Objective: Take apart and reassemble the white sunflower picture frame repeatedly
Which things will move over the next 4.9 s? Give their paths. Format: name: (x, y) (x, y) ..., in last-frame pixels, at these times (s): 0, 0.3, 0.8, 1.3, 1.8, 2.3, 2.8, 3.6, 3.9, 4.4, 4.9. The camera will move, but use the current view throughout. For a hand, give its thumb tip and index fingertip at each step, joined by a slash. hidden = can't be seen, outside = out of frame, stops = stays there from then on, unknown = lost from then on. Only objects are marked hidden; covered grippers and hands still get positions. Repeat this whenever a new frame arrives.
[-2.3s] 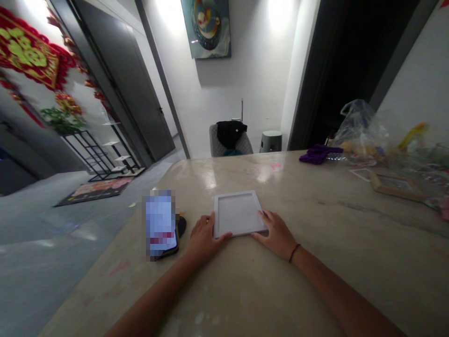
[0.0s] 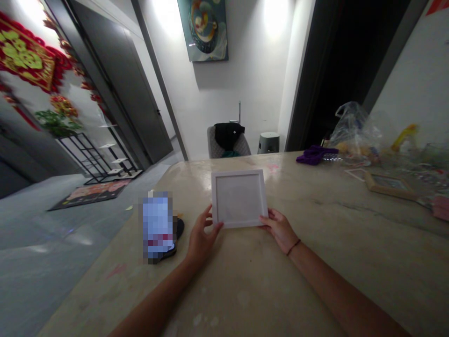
white picture frame: (239, 198) (234, 201) (234, 199) (233, 203) (247, 216) (252, 225) (248, 228) (247, 230) (248, 230) (250, 230) (263, 228)
brown backing board with stand: hidden hidden hidden (233, 205) (247, 216) (251, 224) (246, 226) stops
sunflower print: (239, 198) (234, 201) (234, 199) hidden hidden hidden hidden hidden hidden hidden (274, 218)
left hand: (221, 223)/(211, 206) (219, 229)/(212, 204) (217, 227)/(216, 205) (236, 234)/(238, 249) (219, 218)/(221, 226) (224, 225)/(224, 232) (224, 226)/(223, 235) (221, 232)/(219, 236) (223, 233)/(221, 234) (226, 225)/(221, 233) (222, 224)/(217, 232)
right hand: (259, 217)/(260, 210) (253, 222)/(255, 215) (265, 207)/(252, 212) (252, 217)/(251, 215) (268, 206)/(264, 208) (267, 207)/(266, 214) (248, 225)/(253, 214) (249, 224)/(250, 215) (250, 225)/(249, 214) (262, 215)/(260, 208) (281, 211)/(278, 216)

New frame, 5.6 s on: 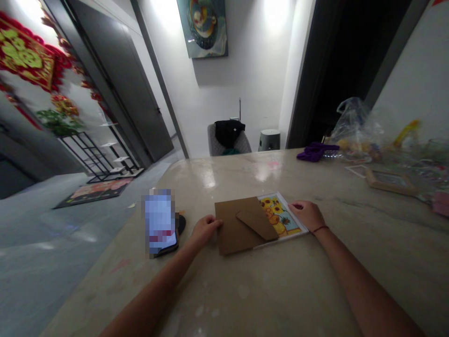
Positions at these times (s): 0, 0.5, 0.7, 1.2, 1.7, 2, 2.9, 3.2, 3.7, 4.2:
white picture frame: (279, 218) (279, 215) (279, 215) (277, 215) (276, 216) (274, 217) (251, 226) (241, 225) (240, 222) (240, 221)
brown backing board with stand: (243, 224) (234, 221) (227, 219) (218, 208) (218, 204) (218, 202) (210, 193) stops
sunflower print: (279, 215) (278, 215) (277, 215) (275, 214) (275, 215) (273, 217) (249, 226) (240, 225) (239, 222) (239, 221)
left hand: (221, 221)/(216, 226) (211, 216)/(212, 219) (207, 213)/(208, 216) (198, 208)/(192, 206) (210, 220)/(214, 217) (224, 226)/(223, 217) (215, 217)/(216, 209) (219, 219)/(215, 211) (216, 218)/(215, 211) (219, 223)/(219, 216)
right hand: (290, 206)/(289, 208) (297, 205)/(297, 208) (298, 205)/(297, 207) (296, 207)/(294, 207) (296, 208)/(294, 208) (294, 209)/(293, 210) (272, 213)/(270, 216) (263, 214)/(261, 215) (265, 214)/(262, 209) (261, 218)/(263, 221)

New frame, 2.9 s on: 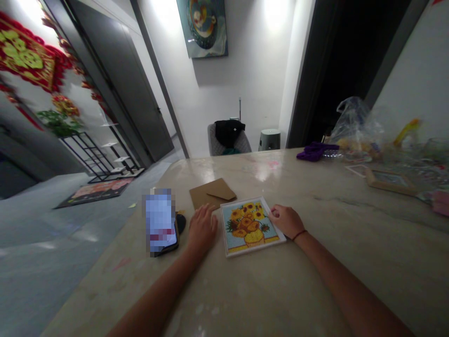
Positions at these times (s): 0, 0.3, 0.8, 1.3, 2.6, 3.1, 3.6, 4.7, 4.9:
white picture frame: (250, 226) (241, 225) (238, 222) (239, 220) (240, 221) (240, 221) (241, 221) (242, 228) (242, 228)
sunflower print: (249, 226) (240, 224) (239, 221) (239, 221) (236, 218) (237, 218) (237, 216) (233, 203) (231, 202)
left hand: (215, 217)/(216, 208) (219, 219)/(215, 211) (216, 217)/(215, 210) (219, 223)/(219, 216) stops
right hand: (271, 213)/(270, 215) (263, 213)/(261, 214) (265, 214)/(261, 209) (261, 217)/(263, 220) (249, 218)/(252, 213) (247, 245)/(252, 211) (258, 213)/(259, 196) (257, 212)/(257, 203) (245, 226)/(238, 219)

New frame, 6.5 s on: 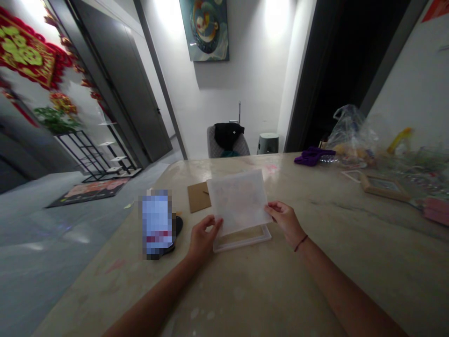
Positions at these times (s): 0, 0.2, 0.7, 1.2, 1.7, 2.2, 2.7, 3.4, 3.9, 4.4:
brown backing board with stand: (199, 197) (199, 197) (199, 197) (199, 197) (199, 197) (199, 197) (207, 199) (202, 199) (214, 171) (245, 215)
sunflower print: (239, 202) (237, 206) (238, 224) (238, 224) (238, 225) (239, 226) (247, 229) stops
left hand: (221, 220)/(219, 223) (218, 220)/(218, 223) (214, 231)/(214, 237) (217, 231)/(216, 224) (225, 230)/(217, 214) (204, 219)/(201, 209) (208, 220)/(207, 217) (203, 221)/(206, 218) (204, 219)/(201, 207) (213, 221)/(212, 209)
right hand: (264, 207)/(265, 207) (261, 211)/(262, 212) (264, 220)/(263, 224) (265, 220)/(262, 220) (253, 227)/(253, 213) (254, 226)/(255, 212) (266, 217)/(262, 212) (220, 204)/(223, 192) (230, 181)/(234, 171) (261, 218)/(264, 209)

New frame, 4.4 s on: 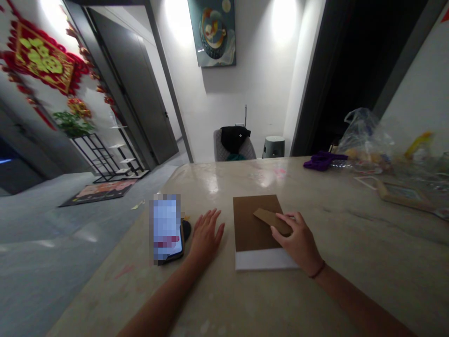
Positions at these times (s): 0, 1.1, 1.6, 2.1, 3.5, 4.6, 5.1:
white picture frame: (263, 256) (253, 232) (249, 228) (261, 227) (256, 232) (250, 225) (245, 218)
brown backing board with stand: (260, 223) (271, 197) (262, 221) (262, 225) (257, 230) (250, 223) (245, 217)
sunflower print: (263, 258) (253, 233) (234, 222) hidden hidden hidden hidden
left hand: (222, 226)/(221, 213) (243, 250)/(240, 252) (242, 250)/(235, 233) (247, 255)/(245, 241) (252, 261)/(244, 228) (249, 251)/(239, 224) (239, 240)/(231, 223)
right hand: (273, 225)/(276, 215) (292, 217)/(297, 208) (276, 220)/(284, 210) (273, 220)/(284, 211) (263, 236)/(260, 217) (271, 214)/(264, 213) (262, 234)/(264, 213)

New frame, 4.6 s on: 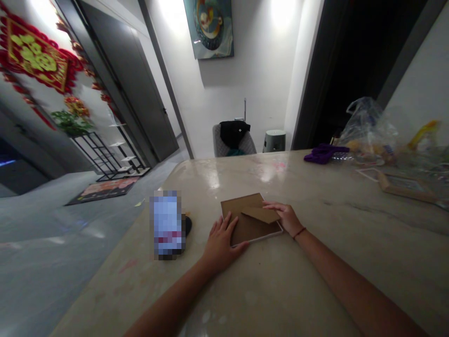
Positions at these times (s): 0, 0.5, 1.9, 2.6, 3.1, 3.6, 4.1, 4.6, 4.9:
white picture frame: (249, 219) (244, 212) (259, 201) (239, 212) (244, 213) (243, 205) (244, 205) (246, 205) (246, 200)
brown backing board with stand: (249, 217) (244, 211) (255, 200) hidden hidden hidden hidden hidden hidden
sunflower print: hidden hidden hidden (239, 211) (244, 213) (243, 205) (244, 205) (246, 205) (246, 200)
left hand: (248, 244)/(239, 219) (238, 233)/(230, 217) (246, 237)/(243, 227) (222, 218)/(215, 208) (235, 237)/(226, 215) (228, 223)/(224, 214) (210, 213)/(218, 235) (227, 223)/(224, 216) (226, 225)/(224, 211)
right hand: (270, 208)/(264, 208) (262, 227)/(263, 207) (263, 216)/(278, 195) (253, 229)/(257, 212) (266, 230)/(272, 227) (270, 216)/(273, 221) (277, 205)/(276, 224) (270, 213)/(268, 216) (270, 216)/(269, 212)

